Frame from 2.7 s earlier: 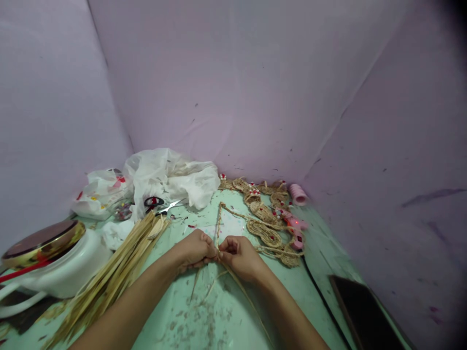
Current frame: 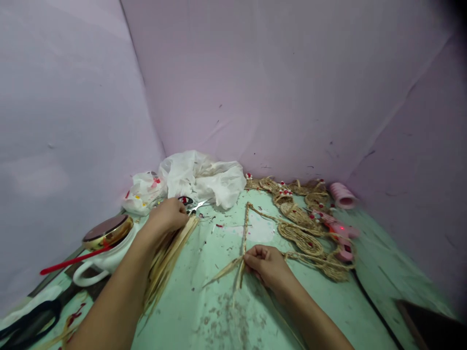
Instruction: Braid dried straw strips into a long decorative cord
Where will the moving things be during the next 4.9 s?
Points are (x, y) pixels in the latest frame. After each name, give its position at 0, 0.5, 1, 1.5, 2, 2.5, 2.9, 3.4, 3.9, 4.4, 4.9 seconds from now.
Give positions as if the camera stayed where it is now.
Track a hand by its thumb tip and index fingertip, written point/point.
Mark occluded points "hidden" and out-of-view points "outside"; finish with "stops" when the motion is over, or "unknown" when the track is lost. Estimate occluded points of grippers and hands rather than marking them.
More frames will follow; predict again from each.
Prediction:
dried straw strip: hidden hidden hidden (196, 286) (206, 288) (234, 307) (254, 313) (277, 317) (276, 321) (283, 319) (292, 317)
left hand: (185, 219)/(184, 221) (185, 225)/(184, 224) (179, 225)/(180, 223) (219, 247)/(219, 251) (238, 259)/(233, 265) (244, 262)/(242, 267) (241, 262)/(240, 259) (247, 263)/(246, 267) (248, 262)/(245, 264) (249, 262)/(247, 263) (252, 261)/(242, 263)
right hand: (245, 257)/(247, 264) (245, 258)/(247, 264) (245, 258)/(247, 263) (246, 258)/(246, 261) (246, 258)/(247, 260) (246, 258)/(247, 259) (246, 258)/(248, 261) (248, 259)/(249, 257) (249, 264)/(250, 262) (254, 268)/(251, 273) (261, 253)/(258, 258)

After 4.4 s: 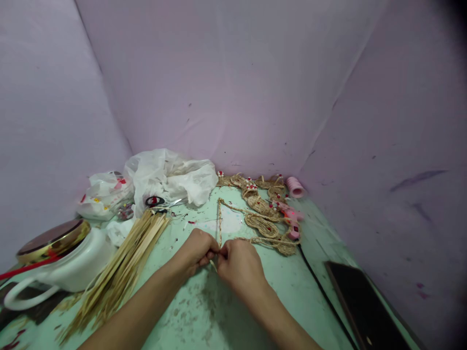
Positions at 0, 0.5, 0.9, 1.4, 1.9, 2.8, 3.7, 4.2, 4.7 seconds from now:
dried straw strip: (245, 294) (250, 290) (235, 275) (241, 291) (240, 294) hidden hidden hidden hidden
right hand: (222, 257)/(220, 261) (227, 242)/(225, 247) (231, 280)/(241, 287) (240, 305)/(248, 328) (240, 312)/(245, 334) (217, 249)/(218, 256) (212, 249)/(214, 254) (213, 248)/(217, 258) (223, 254)/(222, 261)

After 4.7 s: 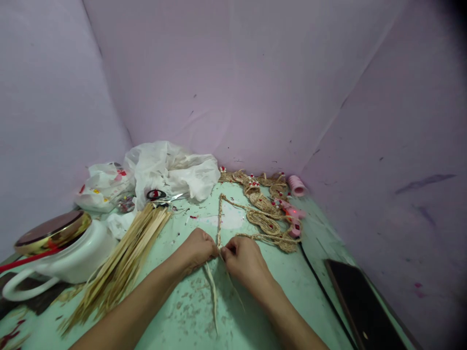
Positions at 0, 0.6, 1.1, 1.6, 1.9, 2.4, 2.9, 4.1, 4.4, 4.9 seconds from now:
dried straw strip: hidden (195, 300) (199, 295) (196, 300) (195, 303) (189, 303) (193, 308) (242, 300) (254, 298) (254, 300)
right hand: (225, 250)/(224, 256) (225, 245)/(224, 252) (217, 250)/(221, 255) (217, 251)/(220, 254) (217, 250)/(221, 254) (225, 258)/(221, 259) (218, 279)/(213, 280) (219, 255)/(223, 256) (220, 255)/(225, 258) (226, 261)/(224, 264)

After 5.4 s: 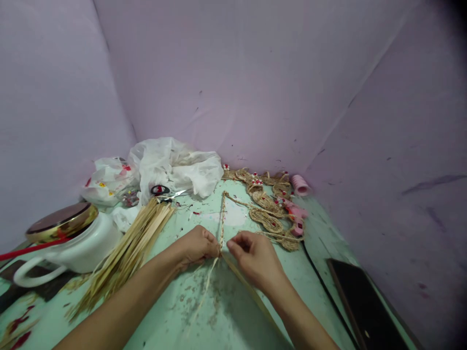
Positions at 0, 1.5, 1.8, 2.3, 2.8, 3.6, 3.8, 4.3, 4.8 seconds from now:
dried straw strip: (255, 297) (232, 310) (233, 310) (235, 313) (235, 316) (234, 311) stops
dried straw strip: hidden hidden (156, 196) (148, 215) (170, 248) (203, 300) (201, 300) (194, 297) (180, 293)
left hand: (221, 254)/(217, 255) (167, 208)/(166, 211) (161, 193)/(161, 192) (153, 176)/(154, 177) (208, 250)/(210, 255) (220, 256)/(215, 263) (220, 255)/(215, 263) (220, 248)/(208, 257) (211, 253)/(213, 259)
right hand: (226, 247)/(226, 254) (217, 252)/(223, 259) stops

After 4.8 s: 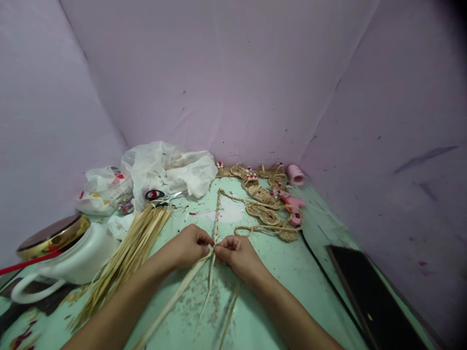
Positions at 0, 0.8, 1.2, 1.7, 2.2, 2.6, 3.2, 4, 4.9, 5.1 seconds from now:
braided straw cord: (217, 220) (217, 221) (217, 219) (218, 219) (218, 220) (219, 220) (220, 221) (215, 229) stops
dried straw strip: (232, 307) (231, 306) (231, 305) (224, 307) (234, 305) (246, 293) (242, 304) hidden (197, 312) (197, 311)
dried straw strip: (177, 296) (173, 285) (183, 298) (234, 300) (239, 299) (243, 300) (246, 305) hidden hidden hidden
left hand: (207, 253)/(210, 258) (208, 255)/(207, 256) (212, 251)/(210, 257) (217, 254)/(213, 254) (219, 254)/(209, 256) (216, 255)/(214, 257) (219, 257)/(216, 260) (215, 261)/(215, 262) stops
right hand: (215, 250)/(217, 255) (214, 251)/(216, 255) (214, 251)/(216, 254) (212, 251)/(217, 252) (214, 250)/(219, 251) (217, 255)/(221, 252) (225, 256)/(224, 257) (219, 271)/(217, 280) (218, 255)/(222, 264) (219, 256)/(224, 262)

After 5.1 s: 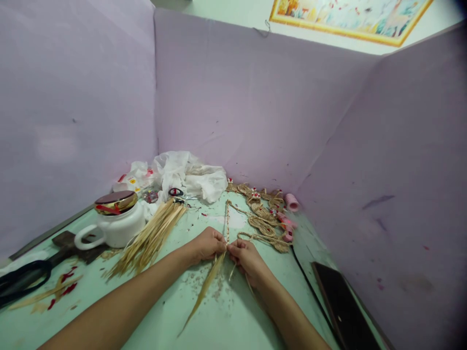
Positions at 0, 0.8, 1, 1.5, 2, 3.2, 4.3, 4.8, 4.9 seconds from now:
dried straw strip: (207, 285) (203, 289) (202, 290) (200, 291) (200, 293) (240, 284) (234, 299) hidden hidden
dried straw strip: hidden (255, 314) (257, 314) hidden hidden (194, 308) (190, 302) hidden hidden
right hand: (227, 247)/(231, 253) (226, 248)/(230, 253) (225, 248)/(229, 255) (229, 251)/(229, 255) (225, 264)/(222, 270) (223, 252)/(226, 256) (249, 250)/(250, 254) (181, 208)/(184, 211) (178, 209)/(181, 211)

